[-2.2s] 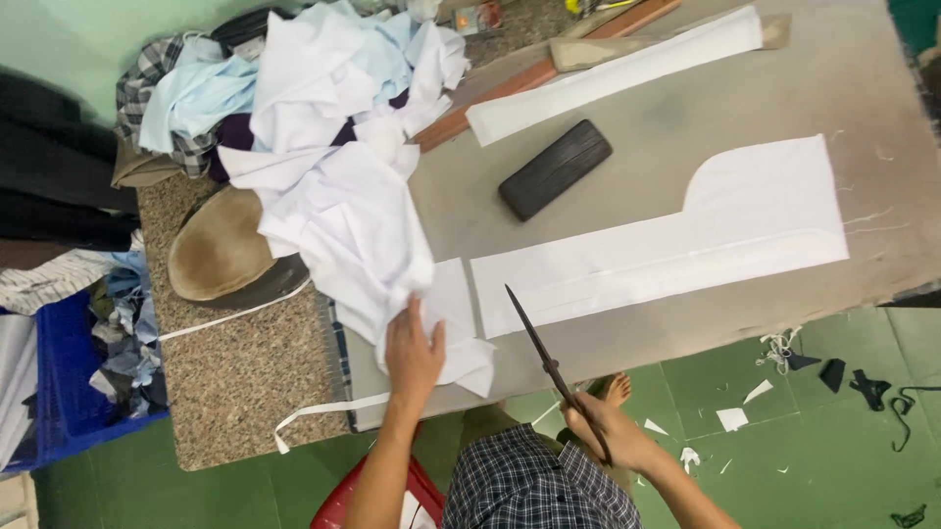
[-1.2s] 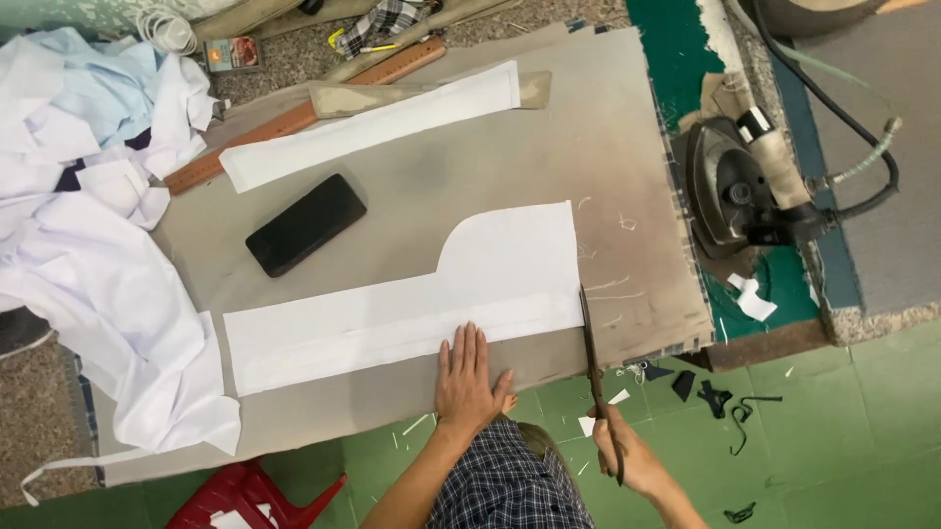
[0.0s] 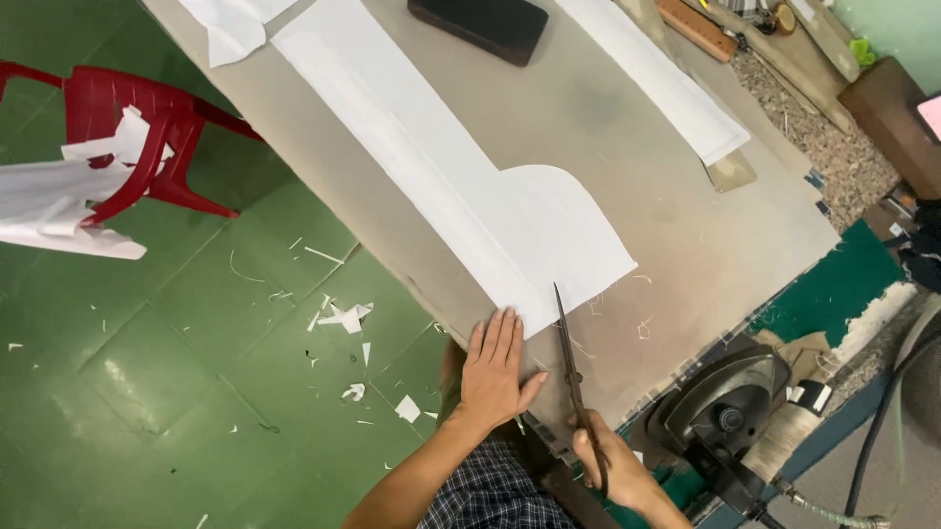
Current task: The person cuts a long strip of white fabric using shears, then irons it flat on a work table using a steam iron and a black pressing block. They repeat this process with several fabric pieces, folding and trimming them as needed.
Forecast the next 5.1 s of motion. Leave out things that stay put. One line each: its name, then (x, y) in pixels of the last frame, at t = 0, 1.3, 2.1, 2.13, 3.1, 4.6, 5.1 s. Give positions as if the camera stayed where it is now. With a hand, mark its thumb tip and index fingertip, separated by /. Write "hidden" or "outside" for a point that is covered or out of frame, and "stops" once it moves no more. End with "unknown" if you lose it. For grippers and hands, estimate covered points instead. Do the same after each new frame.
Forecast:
large dark tailor's shears: (573, 382) (593, 345) (575, 315) (575, 314) (537, 265) (473, 196) (445, 165)
left hand: (548, 372)/(520, 318) (546, 353)/(510, 299) (534, 327)/(495, 272) (533, 326)/(494, 272) (501, 272)/(459, 224) stops
right hand: (575, 427)/(564, 425) (608, 379)/(598, 380) (592, 352)/(585, 361) (592, 353)/(588, 361) (550, 304)/(558, 319) (477, 222)/(505, 247) (445, 188)/(478, 216)

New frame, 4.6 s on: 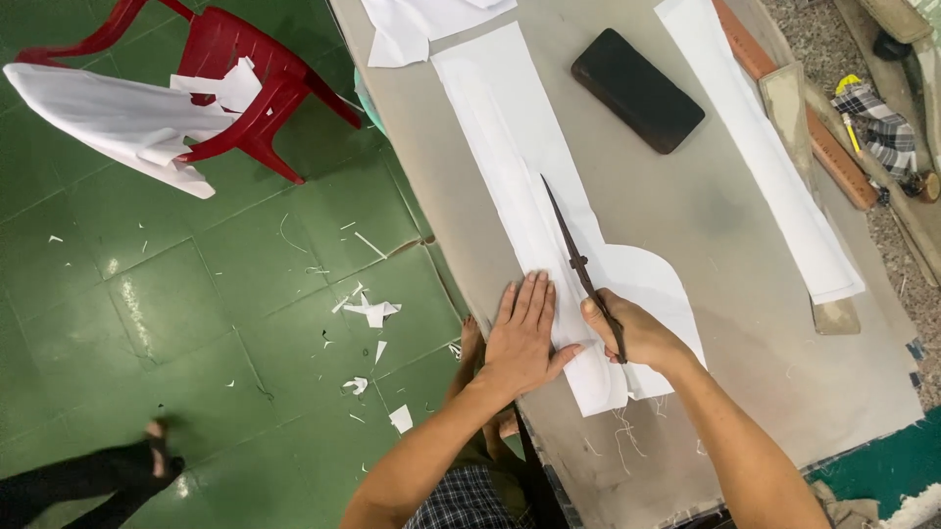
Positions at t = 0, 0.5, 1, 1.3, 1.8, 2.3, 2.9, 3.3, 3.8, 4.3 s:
large dark tailor's shears: (579, 264) (562, 227) (563, 221) (546, 188) (541, 174) (524, 141) (515, 117) (538, 155) (745, 366) (673, 306)
white fabric offcut: hidden hidden hidden hidden hidden hidden hidden (549, 137) (630, 267) (619, 220)
left hand: (584, 350)/(553, 286) (583, 350)/(553, 286) (514, 186)/(477, 140) (498, 149)/(466, 109) (499, 148)/(465, 109) (501, 148)/(465, 109) (499, 147)/(464, 110) (497, 146)/(463, 111) (613, 224)/(590, 160) (580, 163)/(572, 117)
right hand: (581, 294)/(591, 321) (561, 253)/(573, 282) (568, 240)/(579, 278) (549, 208)/(558, 245) (539, 192)/(556, 232) (512, 161)/(537, 199) (502, 130)/(531, 174) (531, 184)/(554, 213) (722, 386)/(691, 390) (644, 340)/(629, 335)

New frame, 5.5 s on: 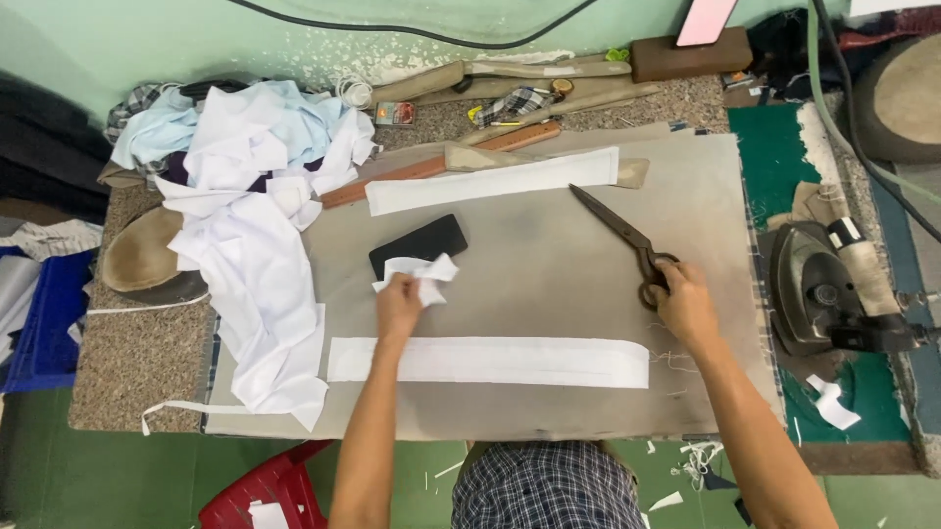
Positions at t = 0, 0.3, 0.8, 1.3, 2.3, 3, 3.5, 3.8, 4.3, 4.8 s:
large dark tailor's shears: (635, 241) (639, 243) (639, 243) (639, 243) (639, 243) (636, 242) (627, 299) (551, 410) (461, 452) (403, 442)
white fabric band piece: (490, 361) (490, 361) (488, 356) (553, 363) (500, 357) stops
white fabric offcut: (419, 275) (429, 299) stops
left hand: (414, 283)/(412, 287) (347, 295)/(320, 281) (464, 356)/(438, 318) (455, 367)/(463, 357) (435, 361)/(441, 372) (474, 398)/(465, 385) (523, 393)/(508, 351) (487, 390)/(489, 348) (395, 372)/(390, 337) (396, 363)/(402, 336)
right hand: (656, 292)/(663, 269) (661, 354)/(674, 340) (619, 384)/(638, 365) (711, 372)/(722, 381) (545, 405)/(549, 364) (658, 288)/(656, 262) (619, 350)/(638, 337) (552, 463)/(566, 449) (452, 508)/(460, 494) (400, 484)/(394, 481)

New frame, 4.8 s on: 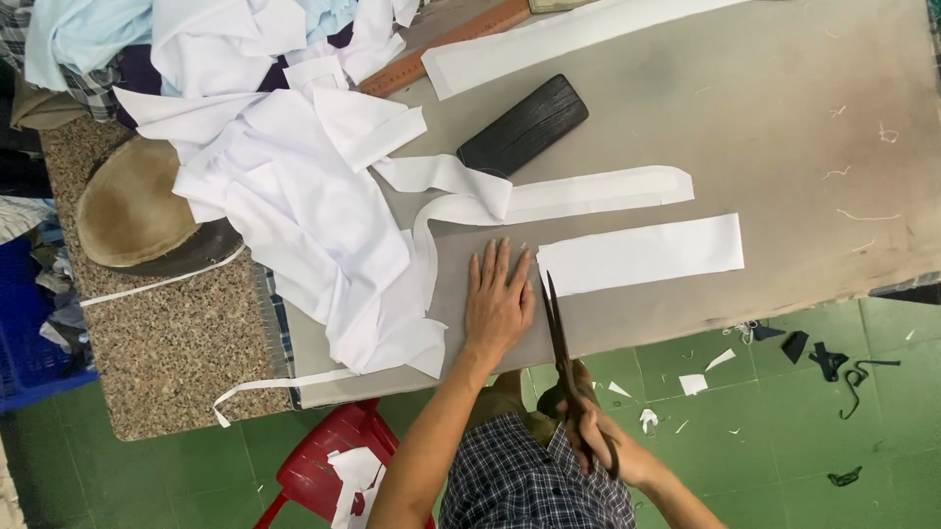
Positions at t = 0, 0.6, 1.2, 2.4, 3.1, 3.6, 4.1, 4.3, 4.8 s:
large dark tailor's shears: (565, 370) (552, 349) (693, 368) (842, 225) (850, 259) (856, 201) (785, 96) (778, 96) hidden
white fabric band piece: (641, 254) (641, 254) (641, 254) (656, 249) (646, 248) (642, 254) (587, 274) (586, 278) (524, 447)
left hand: (528, 284)/(528, 250) (525, 285)/(526, 255) (512, 276)/(489, 247) (784, 243)/(749, 225) (784, 240)/(739, 213) (704, 255)/(688, 258) (658, 262)/(584, 269) (638, 271)/(586, 265) (497, 459)/(501, 437)
right hand: (586, 416)/(553, 412) (558, 393)/(541, 396) (705, 420)/(668, 405) (900, 263)/(854, 268) (903, 296)/(871, 305) (893, 252)/(866, 242) (814, 155)/(813, 113) (804, 153)/(800, 126) (552, 420)/(543, 408)

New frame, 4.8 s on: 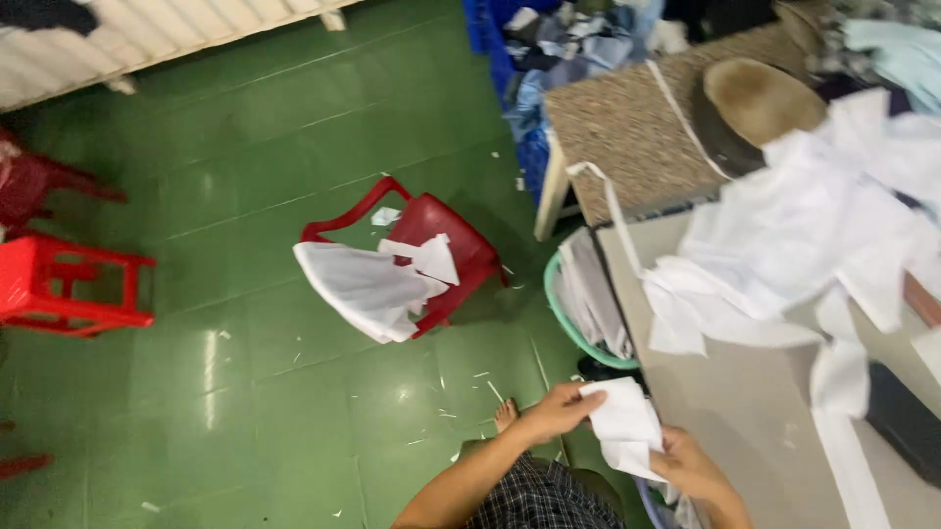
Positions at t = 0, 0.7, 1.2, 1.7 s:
white fabric band piece: (625, 426) (419, 240) (389, 288) (406, 291)
left hand: (605, 400)/(609, 402) (402, 261)/(406, 265) (387, 302)/(387, 305) (517, 297)/(523, 286)
right hand: (632, 451)/(626, 440) (442, 234)/(449, 230) (488, 225)/(493, 215) (622, 319)/(650, 306)

